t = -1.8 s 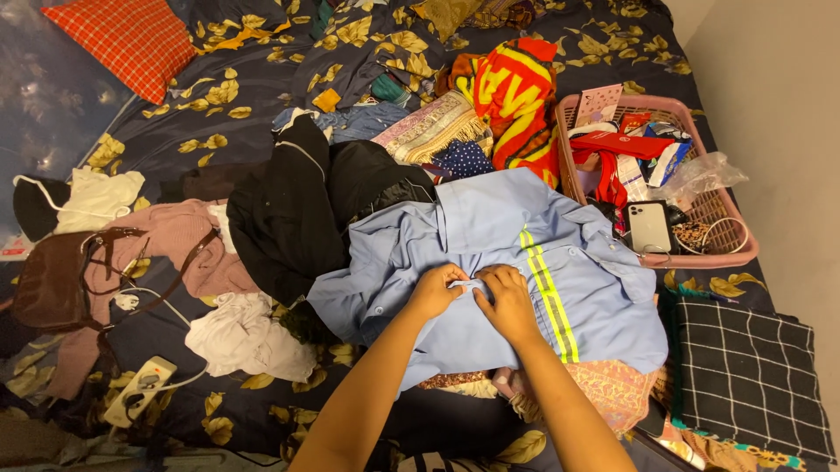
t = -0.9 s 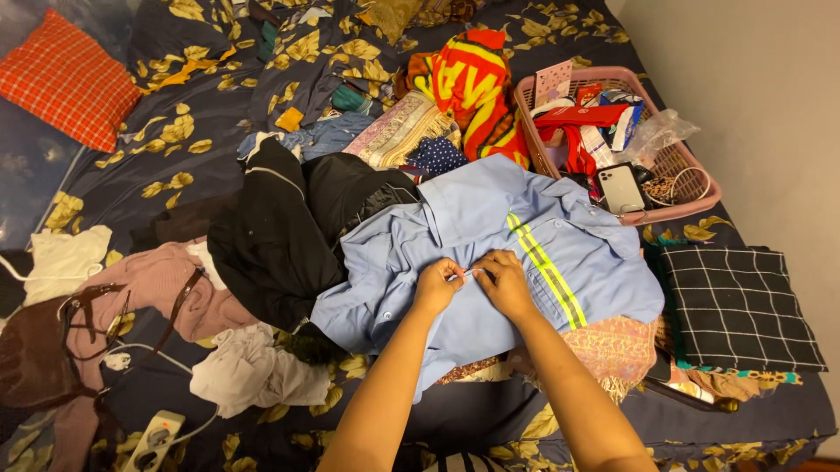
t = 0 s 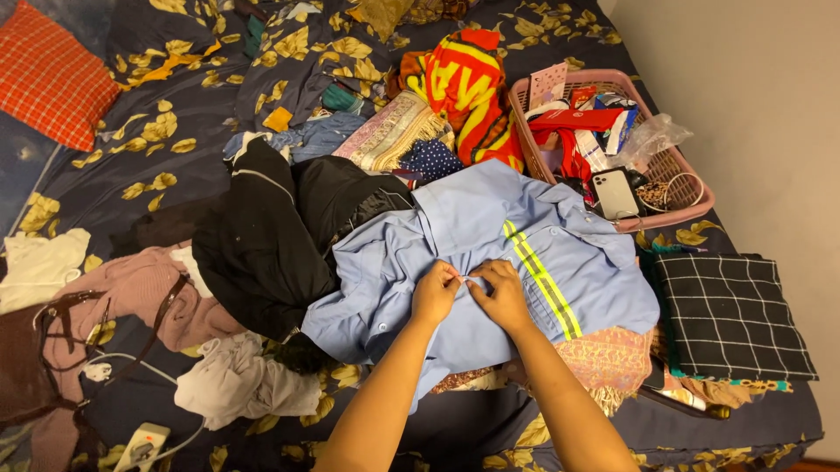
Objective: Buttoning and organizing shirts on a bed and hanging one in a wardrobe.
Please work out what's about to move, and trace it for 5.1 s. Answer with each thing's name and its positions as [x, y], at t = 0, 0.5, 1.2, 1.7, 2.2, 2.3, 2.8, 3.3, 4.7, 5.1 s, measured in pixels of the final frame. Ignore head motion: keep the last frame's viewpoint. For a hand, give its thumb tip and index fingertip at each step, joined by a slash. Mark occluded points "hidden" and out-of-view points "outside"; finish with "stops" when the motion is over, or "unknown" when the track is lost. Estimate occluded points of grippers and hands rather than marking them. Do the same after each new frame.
left hand: [464, 279]/[455, 277] [466, 286]/[461, 276] [469, 293]/[463, 275] [466, 294]/[463, 289] [481, 278]/[471, 270] [502, 278]/[495, 257] [499, 262]/[496, 261] [493, 264]/[492, 264] [494, 262]/[492, 261] [499, 273]/[497, 266]
right hand: [471, 284]/[474, 276] [472, 287]/[477, 276] [471, 291]/[474, 280] [494, 275]/[491, 262] [511, 264]/[509, 260] [513, 264]/[512, 258] [509, 263]/[510, 258] [499, 267]/[501, 251] [499, 268]/[504, 258] [503, 272]/[504, 262]

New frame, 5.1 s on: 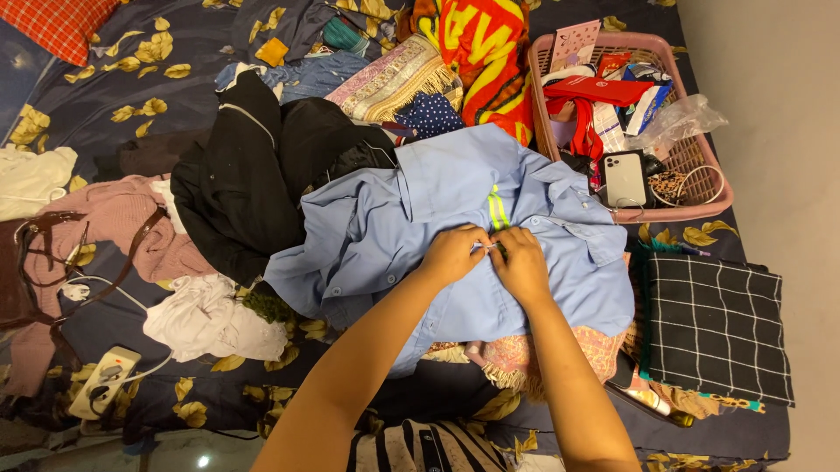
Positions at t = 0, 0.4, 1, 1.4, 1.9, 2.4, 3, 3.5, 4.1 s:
light blue work shirt with neon yellow stripe: [459, 239] [460, 244] [463, 258] [465, 259] [461, 263] [467, 263] [468, 229] stops
left hand: [487, 251]/[486, 244] [472, 271]/[480, 255] [461, 286]/[461, 273] [457, 296]/[459, 275] [433, 308]/[428, 273] [397, 286]/[404, 264] [376, 227]/[381, 209] [486, 242]/[491, 223] [477, 245]/[478, 243]
right hand: [491, 251]/[494, 240] [505, 255]/[503, 245] [520, 281]/[519, 272] [520, 286]/[518, 273] [518, 287]/[518, 273] [528, 266]/[531, 241] [515, 236]/[521, 229] [510, 240]/[510, 231] [499, 245]/[497, 232]

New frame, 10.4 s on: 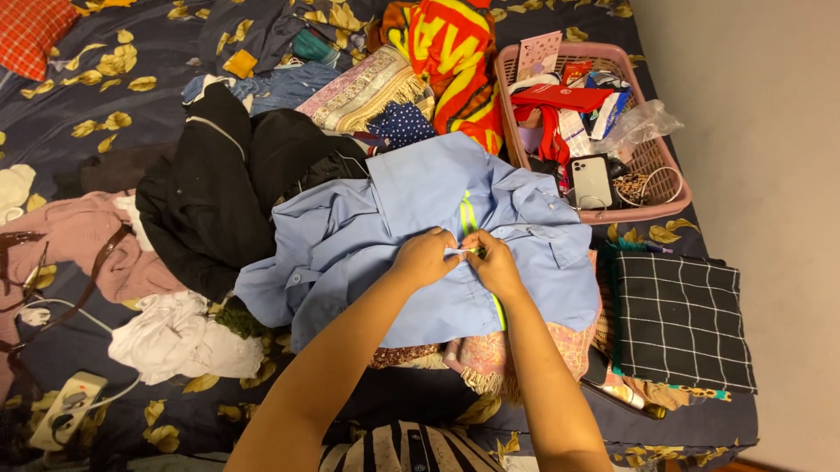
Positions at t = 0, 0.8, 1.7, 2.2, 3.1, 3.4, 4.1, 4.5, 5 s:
left hand: [455, 257]/[452, 249] [453, 247]/[449, 246] [458, 254]/[453, 246] [454, 251]/[453, 254] [431, 263]/[420, 259] [414, 268]/[409, 262] [405, 284]/[401, 280] [403, 283]/[398, 280] [395, 267]/[390, 257]
right hand: [463, 255]/[464, 245] [454, 259]/[459, 241] [462, 250]/[462, 243] [455, 261]/[458, 241] [460, 251]/[461, 248] [467, 252]/[467, 251] [455, 257]/[466, 250] [455, 257]/[466, 250] [446, 258]/[451, 243]

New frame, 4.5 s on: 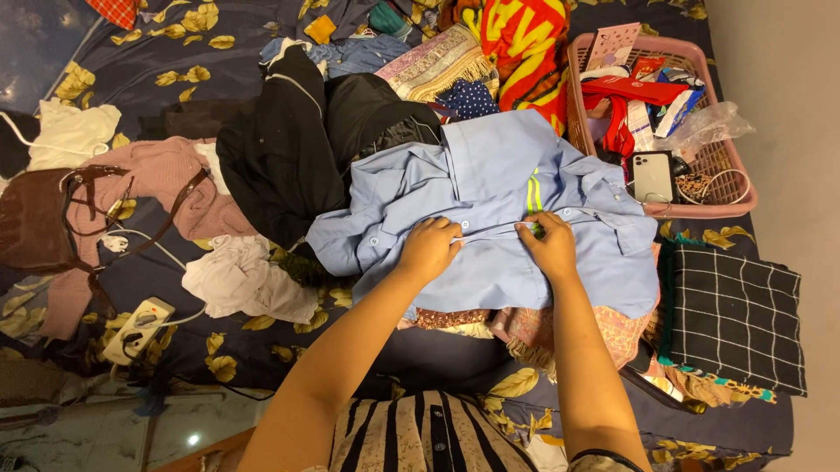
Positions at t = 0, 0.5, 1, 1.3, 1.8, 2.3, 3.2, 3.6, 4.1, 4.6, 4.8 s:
left hand: [462, 243]/[458, 239] [455, 227]/[451, 217] [456, 218]/[448, 226] [458, 235]/[461, 221] [460, 230]/[458, 227] [459, 224]/[455, 219] [458, 225]/[458, 222] [463, 236]/[459, 227] [454, 227]/[455, 224] stops
right hand: [516, 226]/[527, 222] [507, 224]/[515, 211] [469, 238]/[471, 228] [466, 241]/[464, 232] [468, 234]/[469, 227] [471, 232]/[470, 224] [462, 227]/[467, 223] stops

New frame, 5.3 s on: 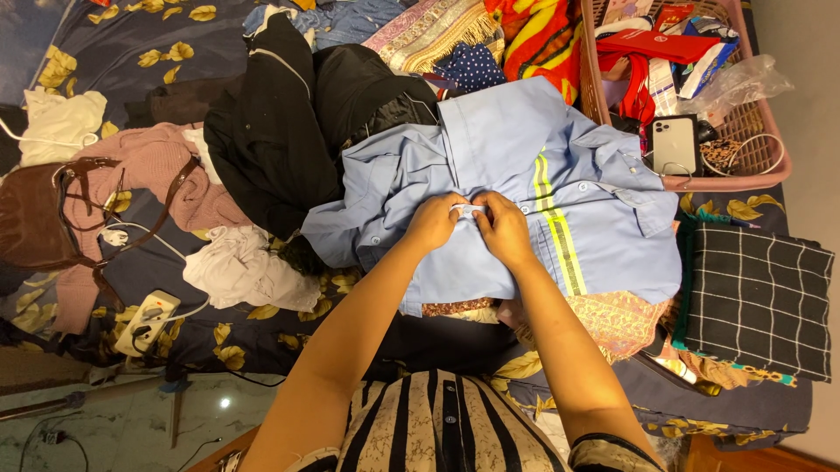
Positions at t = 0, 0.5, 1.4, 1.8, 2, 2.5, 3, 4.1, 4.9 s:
left hand: [459, 210]/[465, 204] [459, 211]/[466, 205] [469, 211]/[466, 208] [468, 211]/[465, 210] [469, 214]/[462, 210] [452, 222]/[446, 213] [433, 227]/[435, 216] [467, 224]/[464, 203] [471, 210]/[467, 209]
right hand: [473, 212]/[477, 202] [473, 213]/[476, 203] [467, 222]/[475, 205] [468, 221]/[475, 205] [469, 219]/[474, 207] [476, 217]/[479, 208] [539, 207]/[543, 199] [475, 223]/[472, 209] [473, 224]/[472, 212]

